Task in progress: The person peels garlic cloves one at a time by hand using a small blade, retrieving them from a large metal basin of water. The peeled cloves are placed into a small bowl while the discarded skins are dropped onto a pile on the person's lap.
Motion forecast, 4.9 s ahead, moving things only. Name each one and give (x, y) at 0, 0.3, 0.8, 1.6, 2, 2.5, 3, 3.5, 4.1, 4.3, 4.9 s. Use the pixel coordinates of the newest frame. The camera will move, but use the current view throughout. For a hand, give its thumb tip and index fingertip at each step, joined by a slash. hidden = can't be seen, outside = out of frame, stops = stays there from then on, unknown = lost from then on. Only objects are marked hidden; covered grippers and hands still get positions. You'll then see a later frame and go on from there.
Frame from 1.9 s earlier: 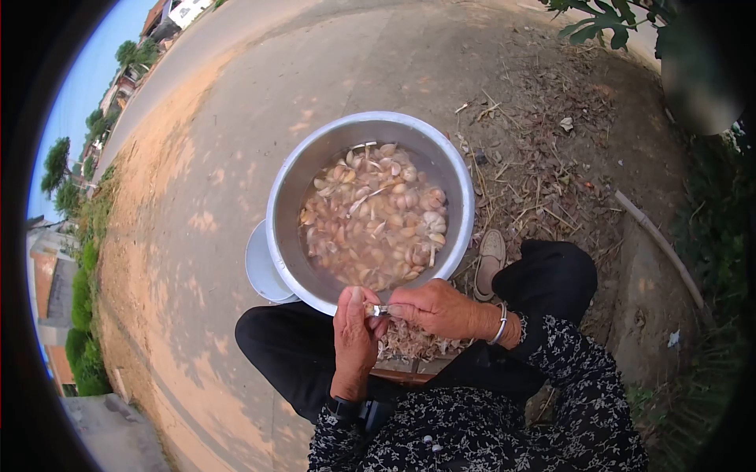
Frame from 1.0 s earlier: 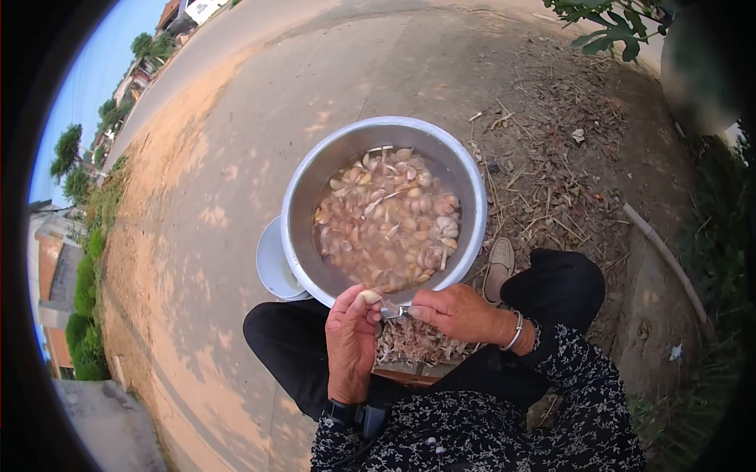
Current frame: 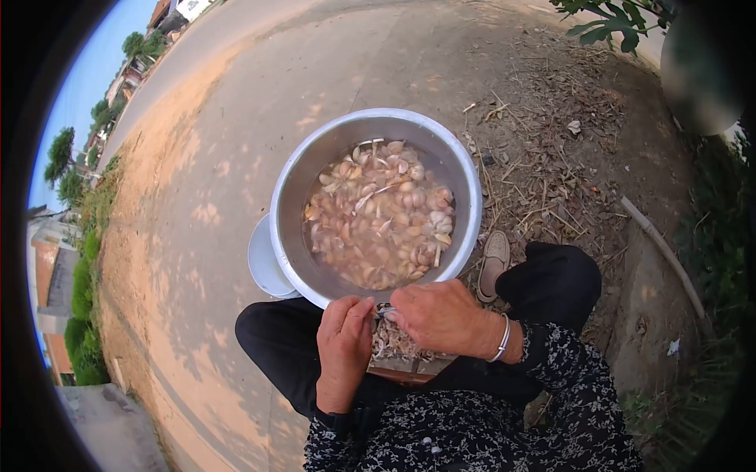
small metal peeling blade: (387, 312) (397, 309) (384, 309) (387, 321) (386, 316) (398, 311) (374, 316) (394, 316) (424, 348) (417, 335) (394, 292)
garlic clove: (373, 310) (353, 314) (356, 311) (374, 319) (373, 316) (347, 312) (346, 315) (364, 338) hidden hidden hidden
left hand: (365, 314)/(367, 300) (365, 322)/(349, 305) (358, 320)/(345, 302) (370, 315)/(377, 309) (366, 311)/(386, 312) (329, 301)/(355, 306) (325, 302)/(344, 310) (354, 323)/(374, 342) (355, 276)/(355, 271) (374, 271)/(373, 267) (372, 285)/(369, 279)
right hand: (394, 317)/(407, 309) (408, 309)/(421, 306) (392, 315)/(402, 306) (395, 324)/(389, 319) (393, 322)/(394, 313) (407, 315)/(409, 318) (382, 333)/(397, 322) (413, 323)/(418, 316) (439, 351)/(442, 334) (427, 349)/(430, 333) (402, 305)/(417, 298)

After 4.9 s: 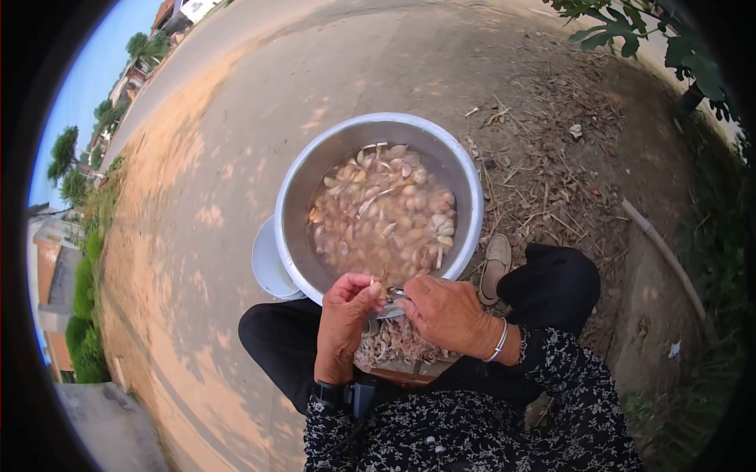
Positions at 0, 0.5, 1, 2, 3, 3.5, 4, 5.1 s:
small metal peeling blade: (397, 293) (394, 311) (402, 309) (395, 318) (393, 317) (392, 329) (396, 329) (417, 334)
garlic clove: (376, 287) (378, 305) (379, 320) (383, 322) (373, 321) (376, 326) (384, 326) hidden
left hand: (376, 285)/(372, 280) (374, 302)/(375, 301) (374, 318)/(385, 310) (386, 329)/(382, 318) (376, 323)/(370, 309) (371, 326)/(374, 315) (374, 323)/(385, 318) (362, 274)/(356, 272)
right hand: (405, 305)/(419, 298) (409, 320)/(417, 315) (411, 311)/(419, 309) (410, 328)/(420, 321) (400, 324)/(416, 317) (404, 328)/(407, 322) (405, 330)/(410, 330) (420, 342)/(435, 329)

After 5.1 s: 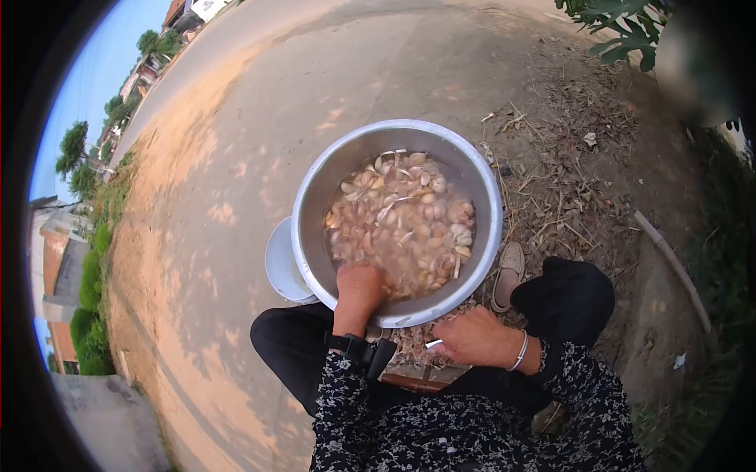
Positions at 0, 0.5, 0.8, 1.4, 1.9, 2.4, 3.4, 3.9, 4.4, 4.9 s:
small metal peeling blade: (433, 343) (433, 300) (426, 309) (422, 332) (420, 322) (428, 332) (420, 335) (427, 313) (413, 333) (417, 330)
garlic clove: hidden (407, 292) (406, 312) (408, 331) (407, 325) (389, 323) (379, 330) (386, 332) (395, 334) (403, 336)
left hand: (379, 282)/(373, 279) (405, 301)/(410, 287) (399, 309)/(408, 302) (400, 326)/(408, 328) (404, 323)/(415, 319) (384, 320)/(396, 313) (377, 337)/(384, 323) (387, 338)/(380, 325) (395, 343)/(390, 326) (403, 336)/(408, 323)
right hand: (437, 351)/(450, 338) (434, 309)/(449, 301) (430, 315)/(442, 306) (431, 334)/(441, 325) (428, 328)/(439, 321) (434, 336)/(447, 328) (429, 338)/(432, 331) (430, 324)/(439, 318) (421, 335)/(425, 329) (424, 334)/(427, 326)

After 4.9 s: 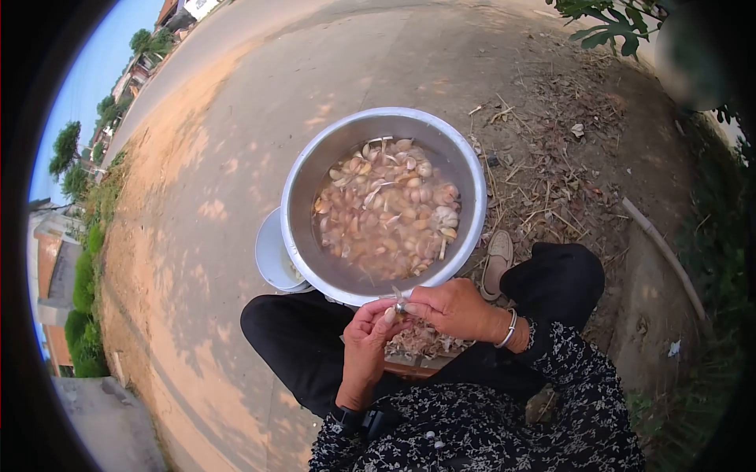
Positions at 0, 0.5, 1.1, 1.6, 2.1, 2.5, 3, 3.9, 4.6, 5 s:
small metal peeling blade: (403, 307) (411, 314) (422, 318) (416, 280) (403, 273) (402, 290) (402, 295) (404, 291) (399, 303) (411, 299)
garlic clove: (390, 314) (322, 309) hidden hidden hidden hidden hidden hidden hidden hidden
garlic clove: hidden hidden hidden (372, 259) (381, 272) (380, 292) (379, 290) (387, 295) (381, 309) (375, 303)
left hand: (390, 313)/(394, 301) (298, 291)/(314, 287) (361, 255)/(360, 252) (374, 257)/(374, 250) (380, 270)/(377, 266) (374, 288)/(381, 285) (366, 291)/(382, 279) (392, 300)/(385, 290) (387, 311)/(388, 303) (365, 298)/(372, 293)
right hand: (410, 310)/(413, 304) (420, 308)/(424, 314) (425, 326)/(439, 313) (416, 289)/(435, 285) (411, 278)/(422, 275) (413, 288)/(420, 285) (412, 296)/(423, 293) (410, 298)/(422, 293) (408, 306)/(413, 307) (420, 302)/(426, 298)

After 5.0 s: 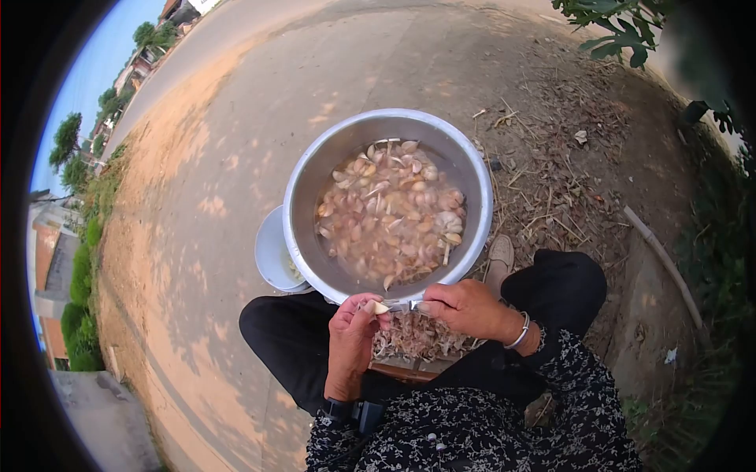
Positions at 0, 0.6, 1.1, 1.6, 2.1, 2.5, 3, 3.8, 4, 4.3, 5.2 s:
small metal peeling blade: (416, 306) (407, 307) (410, 308) (410, 320) (435, 309) (421, 335) (439, 329) (419, 290) (415, 300) (413, 313) (412, 310)
garlic clove: (379, 308) (388, 308) (389, 309) (391, 320) (375, 316) hidden hidden hidden hidden hidden hidden
garlic clove: hidden hidden hidden hidden hidden hidden hidden (399, 292) (400, 300) (399, 313) (400, 314)
left hand: (369, 303)/(376, 298) (382, 309)/(384, 299) (384, 309)/(385, 301) (378, 319)/(391, 312) (363, 311)/(386, 304) (267, 263)/(273, 248) (391, 344)/(397, 322) (404, 302)/(404, 283) (404, 308)/(401, 292) (408, 320)/(405, 311) (398, 321)/(402, 294)
right hand: (425, 308)/(431, 304) (416, 313)/(426, 306) (419, 314)/(428, 308) (421, 323)/(418, 320) (445, 312)/(435, 321) (427, 339)/(435, 335) (444, 332)/(454, 327) (425, 298)/(436, 291) (425, 304)/(435, 298) (424, 315)/(425, 313) (423, 316)/(434, 309)

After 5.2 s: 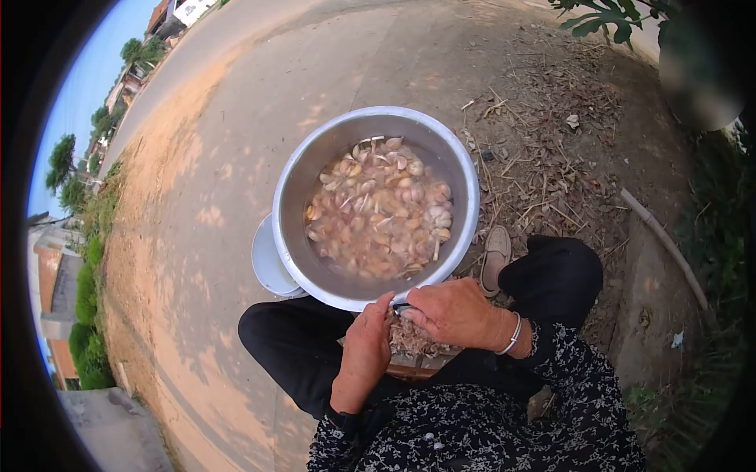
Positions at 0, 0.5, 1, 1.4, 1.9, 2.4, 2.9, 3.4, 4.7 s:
small metal peeling blade: (399, 308) (404, 311) (404, 308) (392, 305) (395, 307) (405, 321) (416, 323) (408, 280) (396, 286)
garlic clove: (389, 313) (377, 308) (366, 304) (370, 301) (377, 309) (295, 300) hidden hidden hidden
garlic clove: hidden hidden hidden hidden hidden hidden hidden (360, 262) (372, 285)
left hand: (387, 320)/(390, 293) (384, 327)/(389, 299) (367, 303)/(368, 294) (371, 302)/(369, 291) (364, 305)/(380, 298) (284, 296)/(301, 281) (354, 269)/(356, 265) (368, 269)/(368, 253) (368, 285)/(367, 278)
right hand: (411, 314)/(423, 306) (415, 316)/(428, 311) (413, 315)/(423, 310) (398, 311)/(406, 302) (405, 312)/(410, 309) (414, 322)/(421, 318) (418, 331)/(432, 318) (408, 290)/(424, 283) (400, 295)/(403, 281)

